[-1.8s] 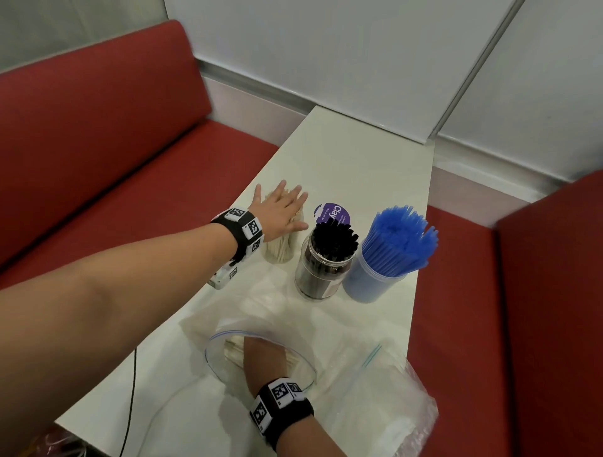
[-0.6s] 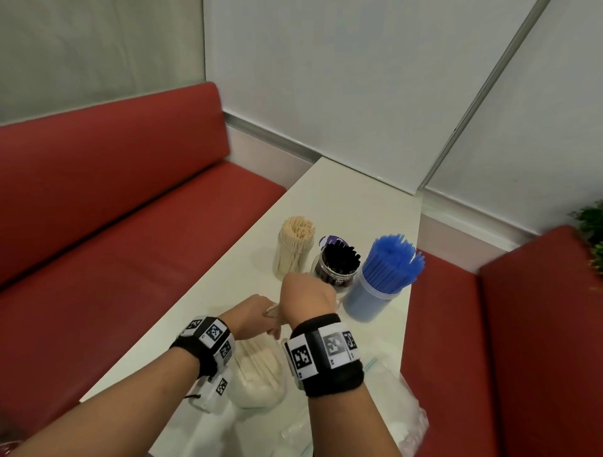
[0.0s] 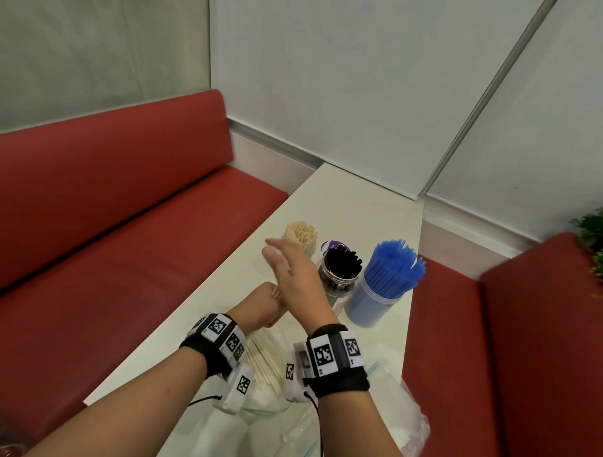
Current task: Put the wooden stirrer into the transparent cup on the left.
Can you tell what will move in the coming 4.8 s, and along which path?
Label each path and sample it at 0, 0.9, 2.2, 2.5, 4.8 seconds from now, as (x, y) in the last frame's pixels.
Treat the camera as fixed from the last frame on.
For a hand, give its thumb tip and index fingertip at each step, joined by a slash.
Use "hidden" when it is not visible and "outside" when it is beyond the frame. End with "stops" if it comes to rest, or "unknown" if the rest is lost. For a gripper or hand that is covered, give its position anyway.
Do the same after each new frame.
clear zip bag with blue-green seal: (262, 374) (262, 374) (256, 347) (260, 345) (255, 354)
bunch of wooden stirrers: (277, 293) (284, 279) (300, 213) (304, 213) hidden
left hand: (289, 301)/(278, 310) (305, 281)/(296, 295) (310, 217)/(301, 212) (313, 216)/(307, 215) (262, 335)/(271, 341)
right hand: (267, 247)/(262, 241) (293, 291)/(276, 319) (257, 367)/(254, 347) (264, 361)/(259, 338) (267, 353)/(267, 352)

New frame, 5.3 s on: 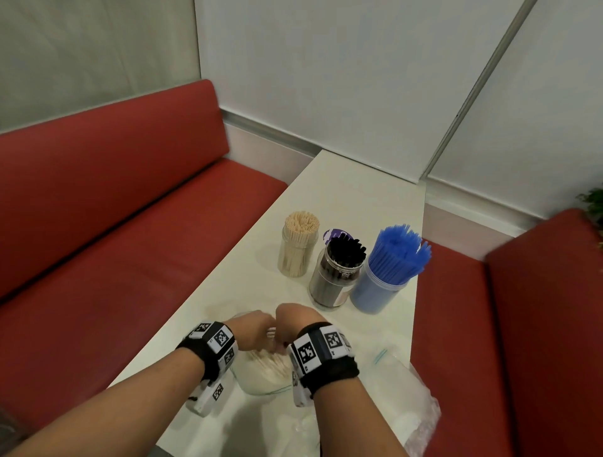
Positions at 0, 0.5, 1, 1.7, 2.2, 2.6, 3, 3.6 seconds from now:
clear zip bag with blue-green seal: (261, 363) (261, 363) (261, 363) (261, 363) (261, 363) (261, 363) (261, 363) (268, 344)
bunch of wooden stirrers: (271, 334) (273, 304) (285, 264) (289, 276) (286, 272) (288, 268) (272, 241) (302, 214)
left hand: (284, 350)/(271, 345) (294, 322)/(277, 324) (313, 264)/(294, 272) (318, 253)/(294, 272) (313, 283)/(300, 294) (305, 289)/(298, 294) (287, 262)/(284, 267) (312, 230)/(308, 233)
right hand: (283, 335)/(283, 329) (274, 241)/(278, 264) (288, 278)/(265, 298) (280, 297)/(270, 318) (296, 283)/(285, 302) (301, 281)/(283, 281) (280, 309)/(272, 337) (266, 366)/(269, 337)

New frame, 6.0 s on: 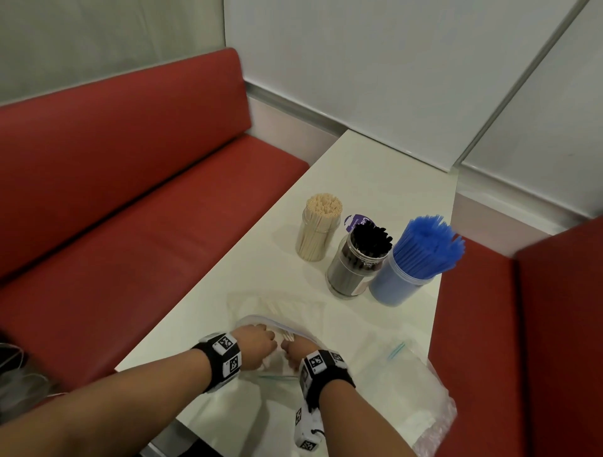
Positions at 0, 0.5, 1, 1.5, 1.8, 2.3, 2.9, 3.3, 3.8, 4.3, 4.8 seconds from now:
clear zip bag with blue-green seal: (276, 337) (288, 325) (276, 332) (276, 332) (276, 332) (276, 332) (276, 332) (276, 332) (276, 332) (276, 332) (283, 298)
bunch of wooden stirrers: hidden hidden (285, 321) (292, 234) (295, 226) (309, 228) (308, 232) (340, 193) (322, 200) hidden hidden
left hand: (258, 353)/(266, 346) (287, 334)/(297, 323) (287, 327)/(275, 336) (325, 237)/(299, 251) (321, 238)/(298, 255) (311, 288)/(286, 275) (303, 270)/(292, 268) (299, 229)/(318, 216) (300, 231)/(320, 218) (301, 241)/(295, 247) (262, 267)/(272, 260)
right hand: (283, 345)/(285, 341) (287, 349)/(286, 343) (286, 306)/(296, 321) (303, 266)/(276, 285) (311, 238)/(282, 237) (304, 187)/(302, 212) (301, 224)/(301, 226) (342, 185)/(341, 188) (323, 181)/(338, 171) (311, 215)/(300, 211) (322, 313)/(323, 306)

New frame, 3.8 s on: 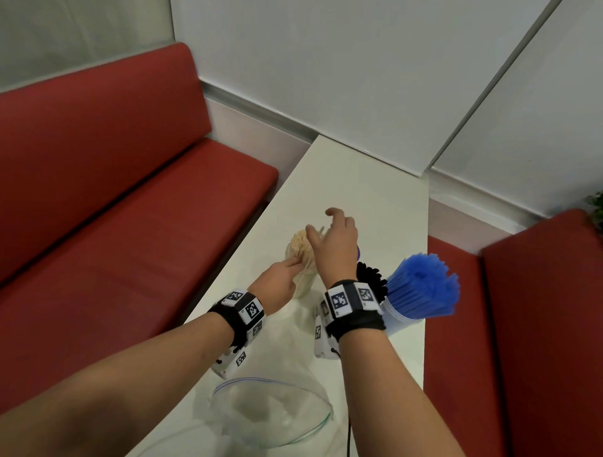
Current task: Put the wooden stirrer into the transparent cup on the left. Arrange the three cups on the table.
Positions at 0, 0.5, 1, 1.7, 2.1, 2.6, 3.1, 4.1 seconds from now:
clear zip bag with blue-green seal: (269, 403) (269, 403) (274, 365) (308, 348) (319, 365) (334, 350) (351, 321) (378, 409)
left hand: (287, 279)/(306, 260) (289, 295)/(283, 302) (247, 331)/(258, 318) (285, 297)/(275, 299) (308, 292)/(287, 247) (256, 212)/(254, 250) (251, 197)/(290, 231) (392, 340)/(399, 329)
right hand: (311, 227)/(326, 212) (300, 268)/(287, 264) (321, 378)/(319, 364) (316, 334)/(346, 299) (364, 297)/(358, 301) (468, 304)/(450, 302) (429, 315)/(429, 301) (411, 407)/(418, 355)

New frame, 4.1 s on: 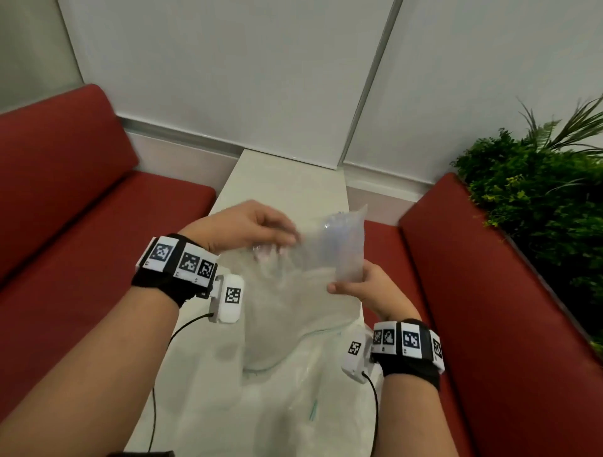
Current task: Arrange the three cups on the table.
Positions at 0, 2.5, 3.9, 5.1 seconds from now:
clear zip bag with blue-green seal: (301, 287) (126, 338) (106, 429) hidden
clear zip bag with teal strip: (325, 396) (136, 344) (131, 435) hidden
left hand: (294, 233)/(300, 232) (115, 298)/(126, 303) outside/(112, 453) (254, 252)/(234, 212)
right hand: (328, 291)/(330, 263) (130, 336)/(150, 313) (130, 417)/(128, 416) (285, 284)/(308, 269)

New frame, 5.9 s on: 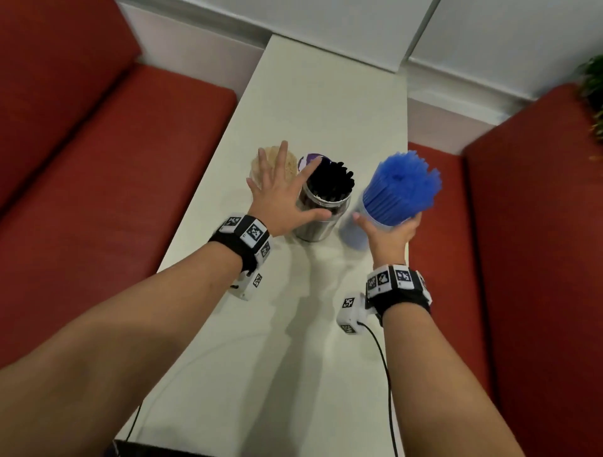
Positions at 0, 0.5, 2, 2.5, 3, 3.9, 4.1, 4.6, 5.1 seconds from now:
transparent cup of wooden stirrers: (271, 175) (284, 147) (293, 117) (298, 99) stops
clear cup of black straws: (323, 200) (324, 183) (331, 106) (331, 106) (331, 106) (331, 106) (331, 106) (331, 106) (327, 120)
cup of blue straws: (392, 200) (381, 177) (379, 132) (378, 131) (382, 131) (378, 137) (380, 135) (387, 122) (387, 122)
left hand: (332, 213)/(317, 158) (329, 190)/(324, 143) (301, 139)/(289, 78) (351, 92)/(344, 49) (412, 83)/(398, 61) (394, 101)/(404, 87) (398, 99)/(399, 85) (312, 70)/(323, 56) (337, 124)/(320, 103)
right hand: (353, 216)/(412, 205) (352, 182)/(385, 189) (361, 148)/(399, 131) (364, 142)/(411, 127) (364, 132)/(418, 107) (408, 100)/(412, 89) (406, 106)/(412, 92) (329, 102)/(337, 73) (322, 95)/(323, 96)

